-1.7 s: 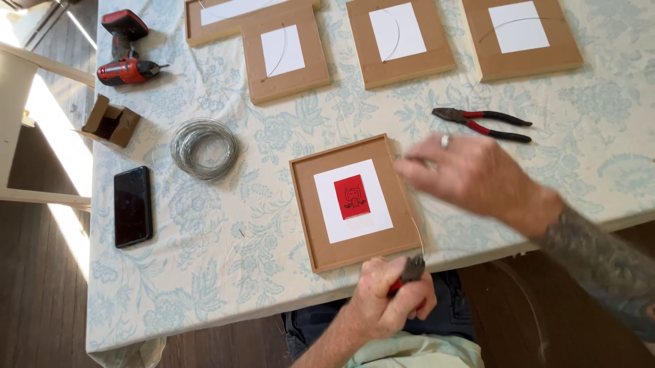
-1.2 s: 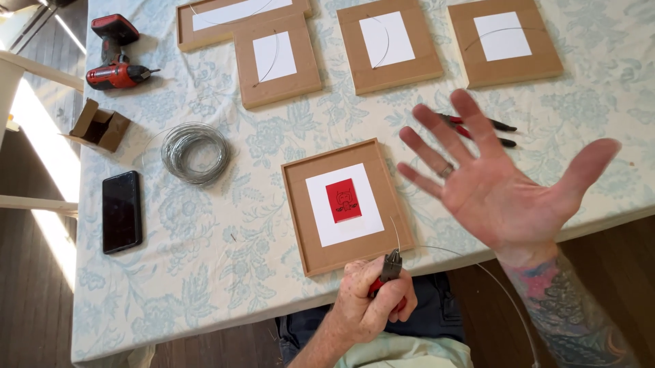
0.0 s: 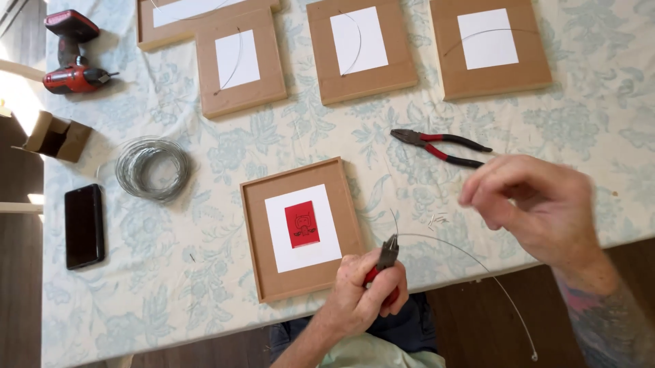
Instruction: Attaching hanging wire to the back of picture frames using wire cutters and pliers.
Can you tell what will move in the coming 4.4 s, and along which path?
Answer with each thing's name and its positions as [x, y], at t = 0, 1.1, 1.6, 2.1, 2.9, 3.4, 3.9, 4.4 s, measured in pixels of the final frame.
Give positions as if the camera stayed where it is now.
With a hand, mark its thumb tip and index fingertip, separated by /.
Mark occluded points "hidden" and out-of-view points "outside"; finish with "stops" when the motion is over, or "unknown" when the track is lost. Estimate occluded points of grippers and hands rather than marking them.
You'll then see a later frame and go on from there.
small red-handled round-nose pliers: [385, 262] [294, 305] [298, 306] [302, 309] [310, 292] [310, 306] [313, 305] [319, 305]
cut length of silver wire: [481, 266] [365, 288] [362, 328] [363, 334] [402, 351] outside [400, 363] [389, 333]
left hand: [397, 268]/[388, 300] [304, 311]/[302, 333] [305, 312]/[305, 333] [311, 319]/[307, 340] [316, 305]/[303, 309] [315, 318]/[314, 330] [317, 314]/[316, 325] [324, 318]/[316, 328]
right hand: [476, 197]/[479, 205] [354, 265]/[346, 228] [279, 311]/[278, 305] [288, 310]/[285, 301] [313, 304]/[321, 324] [312, 320]/[309, 300] [329, 323]/[325, 284] [329, 314]/[321, 300]

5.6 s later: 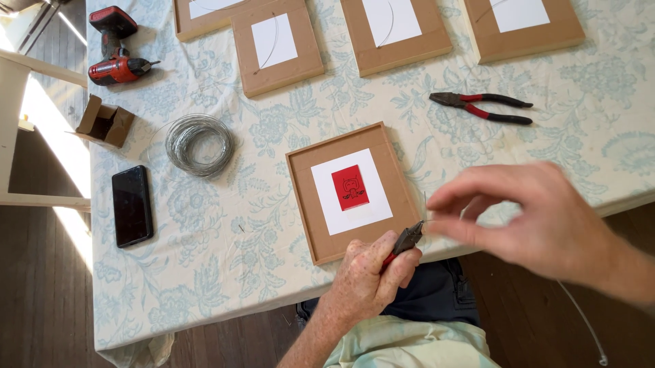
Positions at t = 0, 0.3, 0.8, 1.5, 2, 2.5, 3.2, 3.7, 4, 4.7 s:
small red-handled round-nose pliers: [403, 243] [405, 244] [405, 245] [408, 247] [402, 243] [405, 242] [413, 243] [412, 241] [414, 244] [429, 238]
cut length of silver wire: [558, 281] [567, 306] [519, 260] [493, 223] [565, 305] [504, 258] [513, 260] [549, 309] [568, 303] [536, 236]
left hand: [411, 253]/[405, 267] [413, 253]/[407, 270] [412, 255]/[408, 271] [416, 257]/[406, 273] [410, 253]/[405, 271] [412, 253]/[407, 274] [421, 254]/[411, 272] [419, 252]/[413, 273] [422, 254]/[417, 272] [422, 248]/[454, 241]
right hand: [434, 236]/[426, 216] [442, 228]/[431, 212] [435, 232]/[425, 247] [438, 224]/[431, 235] [442, 230]/[429, 210] [437, 226]/[425, 243] [439, 224]/[442, 241] [443, 223]/[439, 208] [439, 234]/[438, 209] [422, 257]/[396, 232]

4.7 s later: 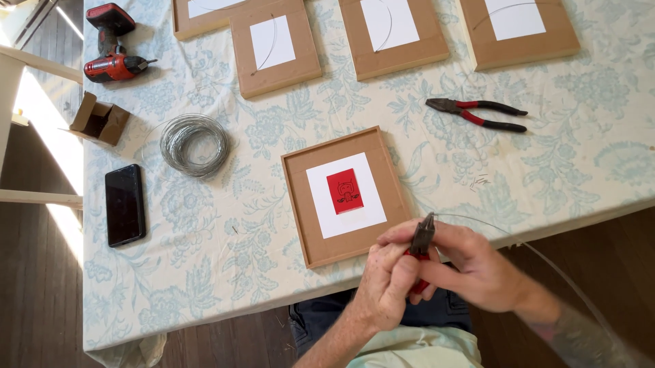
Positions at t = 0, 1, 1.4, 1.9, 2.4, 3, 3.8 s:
small red-handled round-nose pliers: [421, 245] [478, 248] [497, 220] [486, 214] [484, 213] [478, 218] [480, 217]
cut length of silver wire: [526, 245] [464, 181] [446, 163] [409, 128] [416, 128] [434, 136] [439, 137]
left hand: [412, 256]/[445, 249] [430, 237]/[425, 240] [443, 215]/[443, 215] [448, 212]/[440, 206] [440, 214]/[438, 206] [439, 213]/[435, 197] [442, 219]/[437, 189]
right hand: [413, 264]/[388, 238] [450, 266]/[438, 272] [466, 245]/[451, 226] [450, 231]/[458, 221] [452, 229]/[458, 225] [448, 235]/[457, 227] [443, 244]/[446, 220]

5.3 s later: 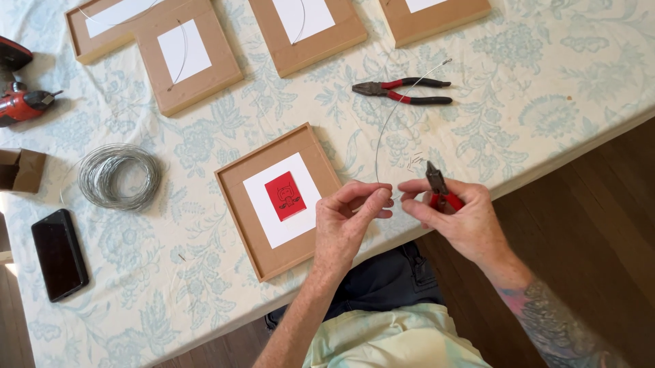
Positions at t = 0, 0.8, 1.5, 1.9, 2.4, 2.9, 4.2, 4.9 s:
small red-handled round-nose pliers: [440, 191] [424, 198] [446, 146] [495, 109] [493, 119] stops
large red and black combination pliers: [400, 90] [400, 90] [400, 90] [400, 90] [392, 76] [383, 165] [416, 194] [429, 197]
cut length of silver wire: [387, 120] [361, 147] [366, 130] [364, 134] [369, 123] [389, 171] [487, 217] [492, 230]
left hand: [390, 193]/[389, 188] [384, 207]/[384, 202] [387, 204]/[382, 197] [368, 204]/[369, 200] [353, 206]/[351, 196] [361, 224]/[371, 209] [355, 206]/[353, 217] [351, 217]/[352, 234]
right hand: [406, 209]/[405, 190] [396, 206]/[395, 203] [432, 151]/[434, 151] [496, 120]/[495, 95] [388, 86]/[403, 78] [369, 192]/[385, 163] [403, 183]/[391, 185] [394, 212]/[378, 189]

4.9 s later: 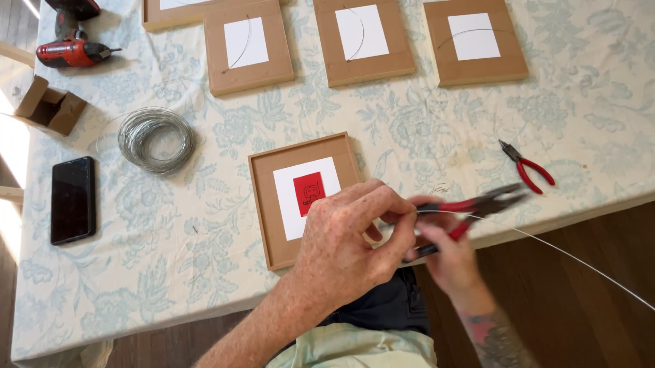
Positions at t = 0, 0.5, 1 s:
large red and black combination pliers: [466, 215] [445, 197] [440, 194]
cut length of silver wire: [542, 242] [562, 273] [562, 282]
left hand: [406, 211]/[404, 227] [429, 248]/[425, 263] [430, 242]/[427, 254]
right hand: [417, 228]/[406, 204] [431, 175]/[425, 165] [427, 172]/[425, 158]

